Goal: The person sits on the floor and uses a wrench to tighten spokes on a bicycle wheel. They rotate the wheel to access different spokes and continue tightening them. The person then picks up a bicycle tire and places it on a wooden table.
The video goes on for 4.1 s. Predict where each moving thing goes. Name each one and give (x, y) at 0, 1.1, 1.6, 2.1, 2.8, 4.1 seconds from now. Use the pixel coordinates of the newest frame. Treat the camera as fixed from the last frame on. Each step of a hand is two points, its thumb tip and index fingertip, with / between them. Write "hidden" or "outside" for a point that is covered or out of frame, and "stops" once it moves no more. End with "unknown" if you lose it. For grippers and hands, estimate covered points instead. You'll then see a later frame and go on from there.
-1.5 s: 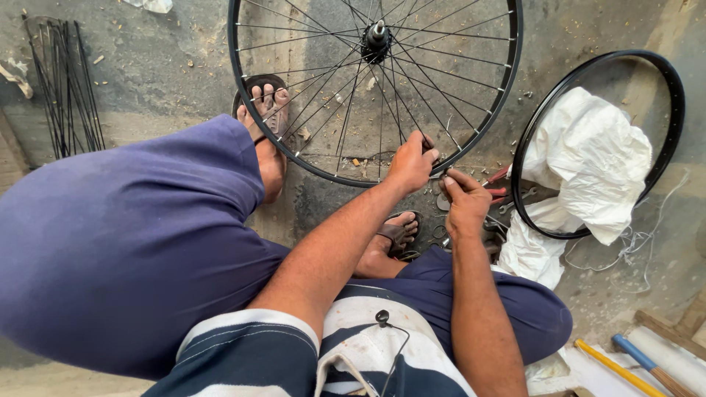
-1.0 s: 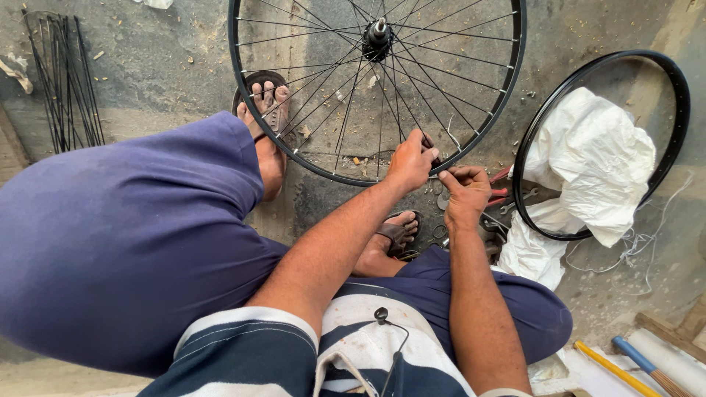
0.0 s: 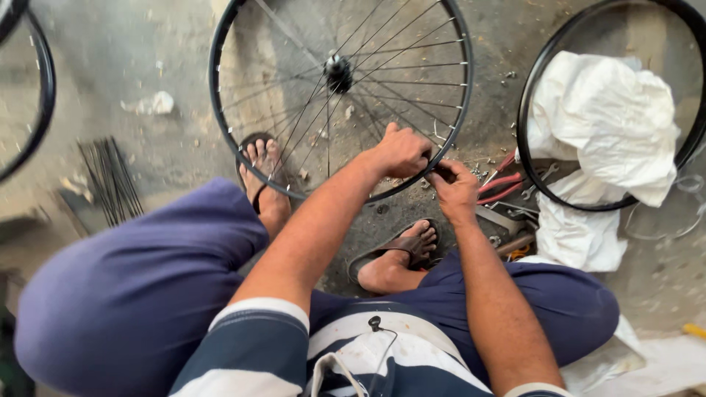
left hand: (425, 162)/(421, 161) (422, 168)/(415, 168) (425, 159)/(420, 158) (391, 136)/(363, 121) (411, 156)/(404, 148) (425, 155)/(418, 147)
right hand: (431, 173)/(436, 162) (438, 166)/(445, 165) (424, 183)/(424, 178) (417, 166)/(418, 161) (420, 179)/(424, 173) (435, 174)/(451, 171)

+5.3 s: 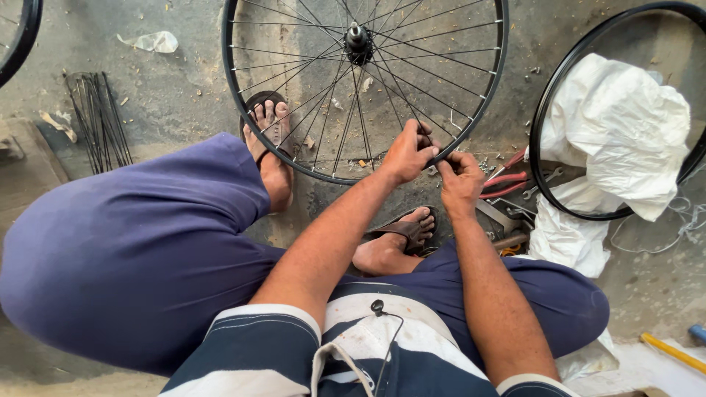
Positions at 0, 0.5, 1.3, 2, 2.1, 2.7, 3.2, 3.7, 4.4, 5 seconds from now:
black spoked bicycle wheel: (359, 44) (356, 49) (350, 58) (346, 64) (347, 65) (348, 50) (348, 32) (347, 38) (342, 34) (342, 26)
left hand: (438, 148)/(427, 131) (432, 154)/(418, 138) (428, 161)/(415, 139) (423, 154)/(408, 134) (422, 152)/(405, 132) (422, 146)/(404, 127) (376, 89)/(368, 76) (362, 70)/(358, 65) (347, 156)/(343, 137) (342, 141)/(343, 123)
right hand: (439, 161)/(444, 155) (483, 147)/(490, 140) (433, 156)/(450, 154) (484, 144)/(490, 142) (487, 146)/(493, 144) (521, 161)/(526, 172) (431, 144)/(426, 140) (424, 151)/(418, 149) (420, 148)/(415, 146) (418, 140)/(414, 138)

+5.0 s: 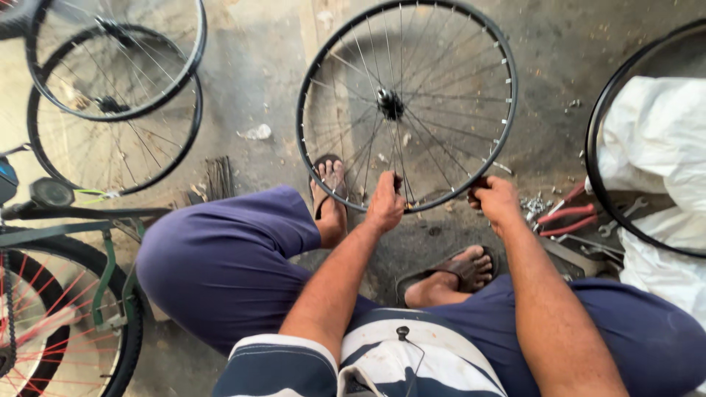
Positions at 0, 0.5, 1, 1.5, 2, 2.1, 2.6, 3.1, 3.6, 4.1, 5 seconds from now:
black spoked bicycle wheel: (390, 105) (395, 100) (399, 99) (409, 101) (417, 107) (417, 106) (414, 101) (418, 109) (412, 101) (402, 99) (406, 111)
left hand: (398, 194)/(398, 179) (425, 181)/(422, 175) (412, 169)/(405, 158) (428, 162)/(426, 159) (435, 162)/(438, 164) (435, 159)/(442, 158) (431, 159)/(436, 154) (432, 161)/(436, 162) (425, 149)/(436, 152) (448, 184)/(435, 178) (484, 181)/(476, 174)
right hand: (473, 188)/(469, 186) (473, 184)/(470, 182) (499, 175)/(493, 176) (464, 137)/(451, 125) (468, 101)/(466, 102) (476, 122)/(471, 123) (466, 136)/(463, 129) (459, 98)/(453, 84) (455, 150)/(449, 136) (468, 180)/(468, 173) (492, 194)/(507, 189)

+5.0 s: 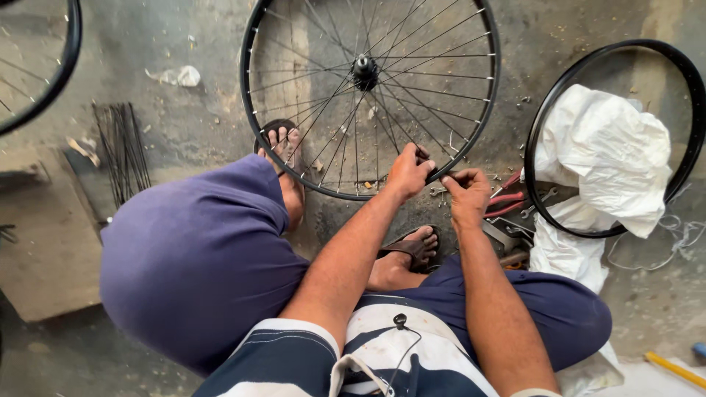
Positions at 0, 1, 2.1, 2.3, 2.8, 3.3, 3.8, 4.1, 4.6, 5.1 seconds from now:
black spoked bicycle wheel: (365, 74) (367, 75) (367, 61) (368, 62) (363, 90) (360, 92) (360, 79) (359, 68) stops
left hand: (435, 160)/(427, 152) (435, 164)/(427, 157) (452, 170)/(453, 144) (453, 163)/(450, 143) (442, 168)/(444, 155) (438, 165)/(438, 156) (440, 160)/(440, 150) (435, 157)/(439, 150) stops
right hand: (442, 175)/(456, 172) (444, 178)/(456, 176) (439, 163)/(448, 160) (439, 161)/(448, 156) (434, 174)/(441, 172) (438, 180)/(446, 171) (446, 182)/(452, 175) (438, 184)/(438, 173) (437, 176)/(436, 171) (435, 173)/(433, 166)

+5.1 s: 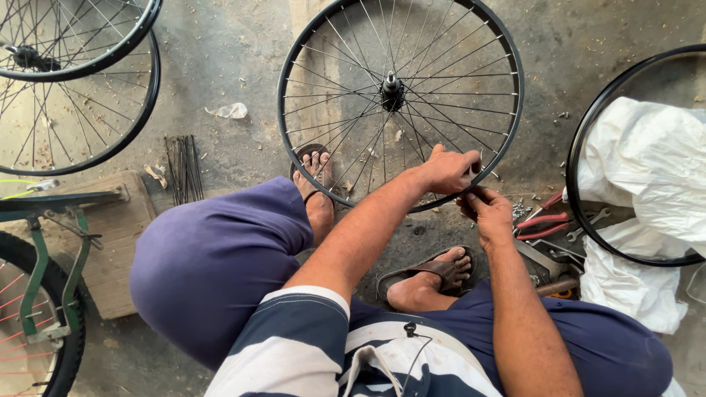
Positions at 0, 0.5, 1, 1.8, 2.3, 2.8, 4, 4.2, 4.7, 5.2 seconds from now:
black spoked bicycle wheel: (393, 94) (392, 94) (388, 88) (391, 84) (389, 96) (395, 100) (405, 106) (405, 106) (401, 103) (400, 102)
left hand: (466, 181)/(475, 170) (464, 179)/(475, 169) (455, 164)/(457, 152) (429, 175)/(424, 172) (464, 174)/(456, 164) (468, 181)/(460, 174) (476, 189)/(470, 181) (476, 188)/(469, 182) (473, 176)/(473, 174) (474, 177)/(476, 174)
right hand: (470, 194)/(468, 188) (469, 193)/(464, 187) (454, 180)/(449, 177) (457, 174)/(454, 167) (468, 198)/(474, 193) (475, 199)/(488, 196) (487, 208)/(501, 205) (487, 207)/(500, 205) (486, 200)/(492, 194) (487, 196)/(490, 192)

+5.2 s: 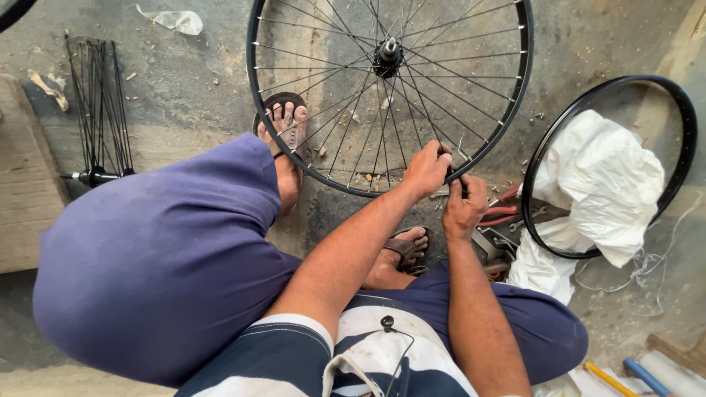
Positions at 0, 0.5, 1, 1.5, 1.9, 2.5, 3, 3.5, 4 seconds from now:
black spoked bicycle wheel: (387, 58) (388, 58) (389, 52) (388, 46) (387, 41) stops
left hand: (445, 158)/(446, 155) (449, 159)/(447, 149) (449, 170)/(460, 158) (457, 158)/(462, 145) (455, 160)/(462, 139) (446, 146)/(450, 139) (439, 144)/(445, 139) (432, 142)/(440, 135) (420, 154)/(425, 139)
right hand: (454, 180)/(459, 175) (453, 177)/(458, 176) (452, 171)/(460, 168) (450, 164)/(457, 159) (455, 161)/(466, 151) (478, 189)/(487, 180) (466, 192)/(477, 185) (465, 192)/(475, 184) (467, 182)/(476, 176)

